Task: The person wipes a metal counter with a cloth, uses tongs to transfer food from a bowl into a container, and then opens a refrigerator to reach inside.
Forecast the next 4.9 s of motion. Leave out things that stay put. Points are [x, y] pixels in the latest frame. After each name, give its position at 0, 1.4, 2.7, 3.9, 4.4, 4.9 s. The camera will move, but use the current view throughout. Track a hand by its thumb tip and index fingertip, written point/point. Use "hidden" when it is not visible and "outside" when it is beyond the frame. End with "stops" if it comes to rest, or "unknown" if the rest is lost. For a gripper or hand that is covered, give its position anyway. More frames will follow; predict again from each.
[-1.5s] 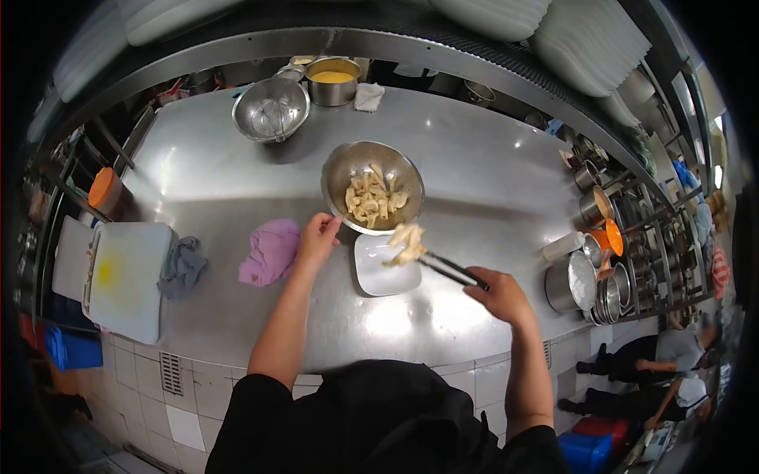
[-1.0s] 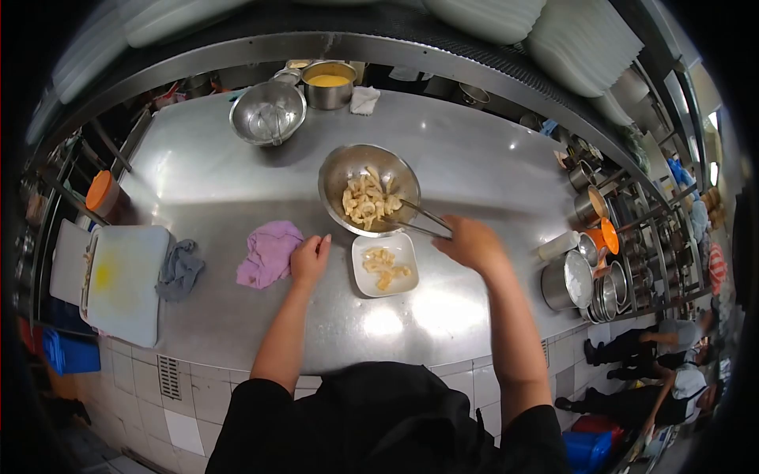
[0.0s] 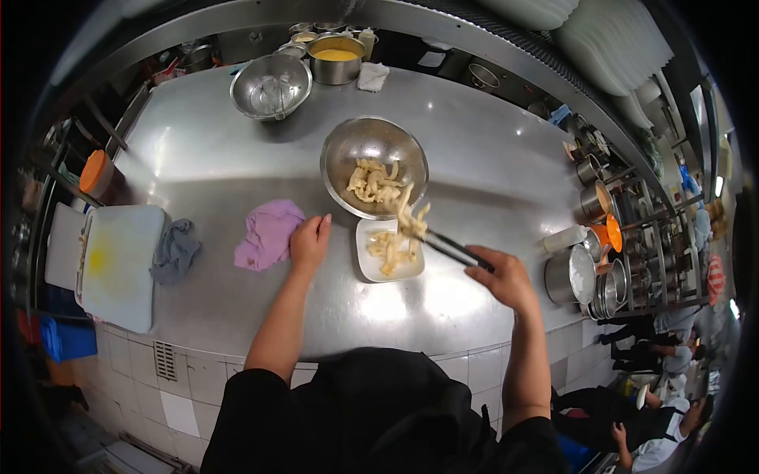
metal tongs: [448, 246] [430, 241] [434, 243] [394, 204] [424, 255] [400, 183]
right hand: [470, 266]/[471, 243] [451, 263]/[455, 238] [453, 260]/[463, 240] [405, 214]/[412, 207] [443, 273]/[450, 256] [413, 196]/[427, 194]

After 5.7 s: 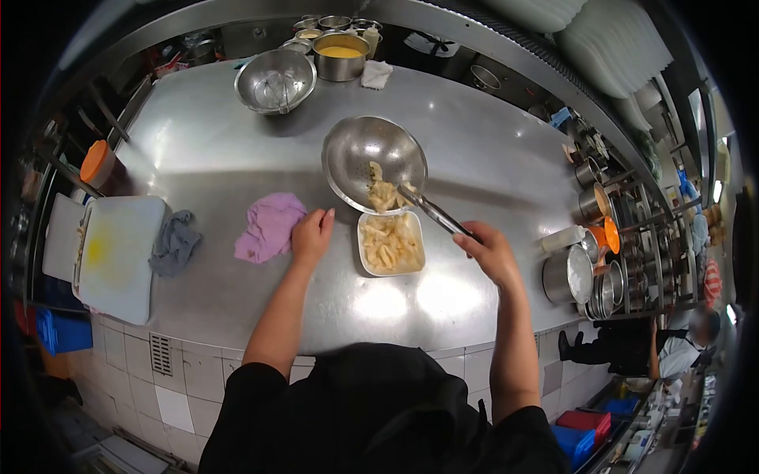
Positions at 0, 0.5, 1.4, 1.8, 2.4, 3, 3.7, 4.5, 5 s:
metal tongs: [434, 213] [427, 260] [412, 198] [425, 239] [401, 193] [442, 264] [439, 206] [420, 194] [383, 145]
steel mixing bowl: [375, 165] [375, 165] [375, 165] [375, 165] [375, 165] [375, 165] [374, 161] [376, 147] [365, 142]
pale fried food pieces: [383, 193] [392, 243] stops
left hand: [332, 210]/[323, 221] [370, 247]/[364, 237] [375, 257]/[368, 240] [377, 256]/[368, 237] [371, 254]/[361, 234] [381, 250]/[373, 232] [347, 172]/[349, 178] [341, 165]/[341, 171] [343, 159]/[345, 164]
right hand: [455, 234]/[458, 229] [437, 276]/[445, 269] [430, 217]/[436, 210] [439, 257]/[451, 243] [416, 206]/[421, 199] [455, 285]/[466, 271] [447, 235]/[455, 223] [434, 216]/[446, 199] [440, 231]/[443, 219]

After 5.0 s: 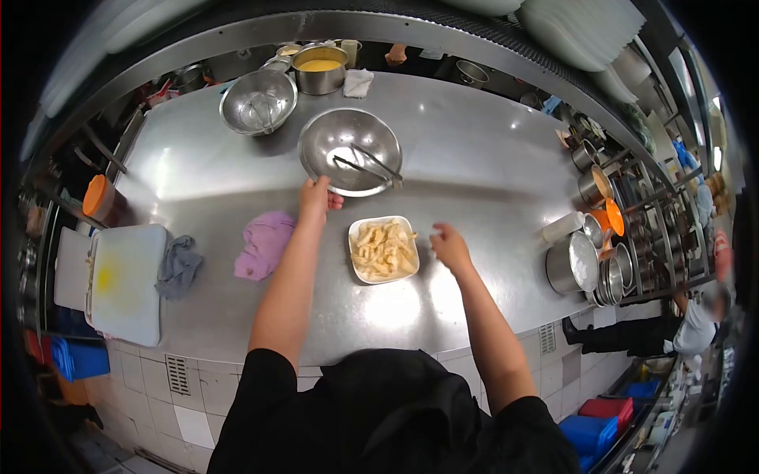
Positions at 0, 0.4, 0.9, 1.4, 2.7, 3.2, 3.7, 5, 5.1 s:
steel mixing bowl: [350, 152] [340, 133] stops
white square dish: [383, 249] [385, 249] [410, 283] [492, 384] [590, 430] [623, 411] [637, 410] [661, 416] [661, 416]
pink cloth: [263, 245] [263, 245] [282, 242] [447, 320] hidden hidden hidden [377, 282] [377, 282]
pale fried food pieces: [383, 249] [384, 249] [410, 282] [491, 383] [589, 430] [622, 411] [636, 410] [661, 416] [661, 416]
left hand: [327, 172]/[330, 177] [273, 189]/[268, 192] [286, 249]/[277, 238] [439, 333]/[441, 314] [600, 414]/[595, 415] [624, 397]/[621, 399] [643, 397]/[640, 400] [610, 388]/[603, 392] [612, 385]/[604, 392]
right hand: [431, 233]/[434, 220] [407, 270]/[405, 257] [426, 308]/[426, 294] [492, 407]/[497, 391] [579, 444]/[579, 441] [619, 423]/[618, 419] [635, 418]/[631, 418] [657, 407]/[654, 406] [658, 390]/[655, 391]

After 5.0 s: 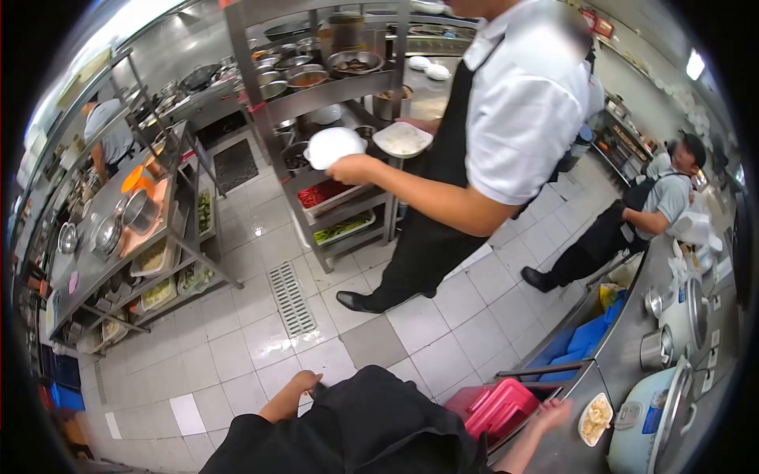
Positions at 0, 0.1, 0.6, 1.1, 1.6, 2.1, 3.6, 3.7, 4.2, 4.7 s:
left hand: [321, 371]/[314, 380] [316, 366]/[312, 378] [236, 409]/[250, 418] [231, 432]/[224, 429] [197, 414]/[199, 416] [154, 408]/[156, 408] [94, 387]/[97, 390] [90, 389]/[93, 391] [94, 387]/[97, 390] [81, 375]/[84, 378]
right hand: [571, 397]/[560, 396] [533, 359]/[521, 363] [259, 353]/[268, 354] [253, 330]/[252, 331] [167, 313]/[169, 315] [168, 324]/[170, 325] [33, 302]/[33, 301] unknown

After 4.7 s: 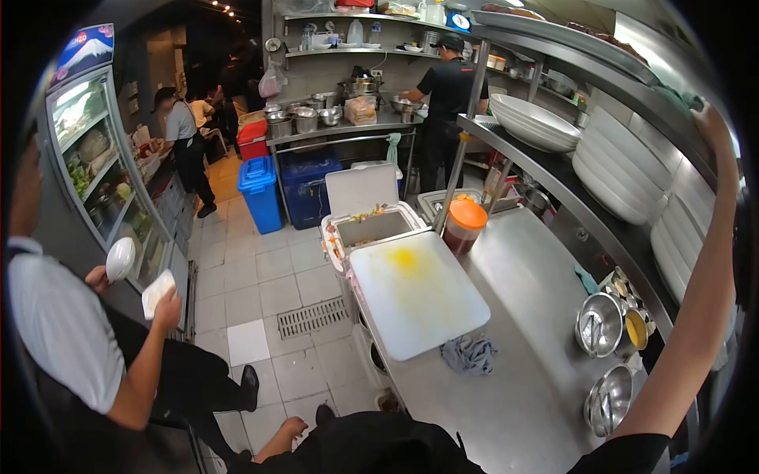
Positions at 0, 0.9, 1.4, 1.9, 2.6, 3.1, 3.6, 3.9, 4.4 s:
green towel: [681, 102] [399, 302] [390, 303] [388, 320] [405, 336] [350, 292] [373, 345] [366, 374] [373, 385]
left hand: [308, 422]/[304, 424] [386, 288]/[396, 288] [373, 296]/[384, 285] [386, 310]/[400, 311] [371, 313]/[390, 315] [324, 261]/[348, 253] [375, 337]/[390, 333] [377, 362]/[394, 355] [369, 379]/[380, 373]

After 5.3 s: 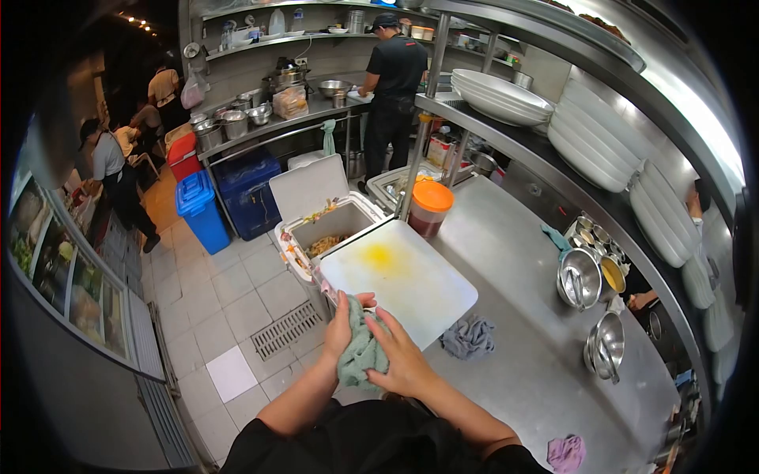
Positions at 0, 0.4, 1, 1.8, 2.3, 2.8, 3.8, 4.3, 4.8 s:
green towel: [361, 347] [388, 347] hidden [711, 133] [699, 116] [695, 113] hidden hidden hidden
left hand: [343, 291]/[372, 295] [377, 324]/[387, 311] [339, 391]/[331, 387] [315, 407]/[307, 410] [320, 412]/[313, 415] [322, 415]/[314, 417] outside outside unknown
right hand: [367, 371]/[370, 318] [390, 354]/[388, 326] unknown

